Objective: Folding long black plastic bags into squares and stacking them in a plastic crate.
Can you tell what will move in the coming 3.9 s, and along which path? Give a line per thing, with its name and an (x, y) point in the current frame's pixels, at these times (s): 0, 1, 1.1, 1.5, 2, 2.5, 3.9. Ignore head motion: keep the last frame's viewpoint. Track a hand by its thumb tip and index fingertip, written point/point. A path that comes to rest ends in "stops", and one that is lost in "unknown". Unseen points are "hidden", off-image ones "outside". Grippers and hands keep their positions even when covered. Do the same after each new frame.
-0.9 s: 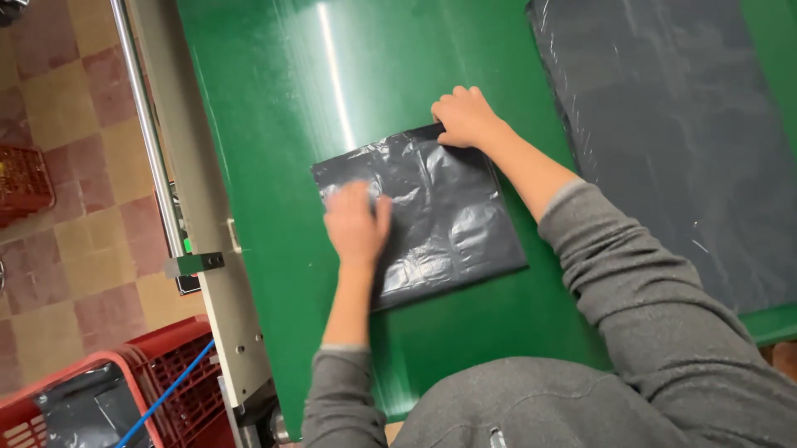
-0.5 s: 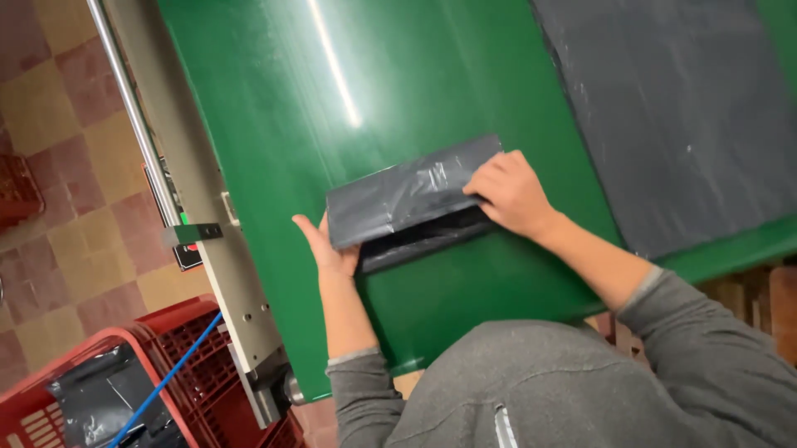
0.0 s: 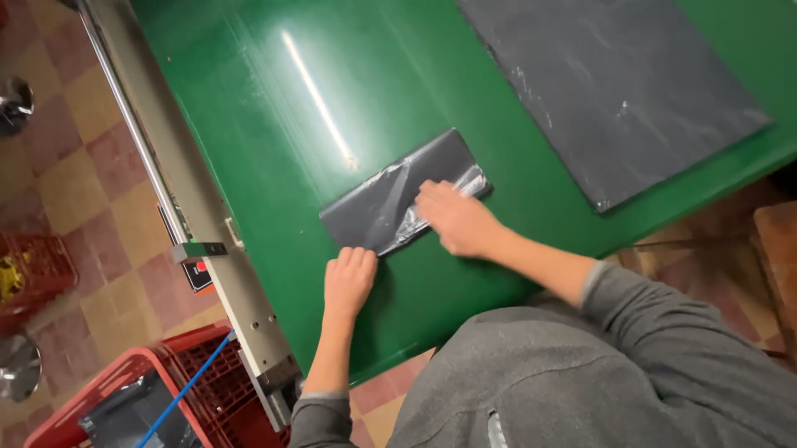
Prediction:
black plastic bag: (403, 193) (446, 191) (436, 195) stops
black plastic bag: (610, 81) (610, 81) (610, 81) (602, 35) (581, 34) (557, 82) (588, 90)
left hand: (377, 265)/(371, 261) (486, 201)/(470, 179) (555, 220)/(548, 180) (593, 185)/(599, 167) (596, 174)/(604, 158) (461, 68)/(473, 81) (557, 164)/(559, 143)
right hand: (441, 228)/(421, 213) (571, 234)/(581, 191) (608, 221)/(630, 172) (652, 176)/(658, 133) (729, 148)/(727, 119) outside (641, 122)/(624, 101)

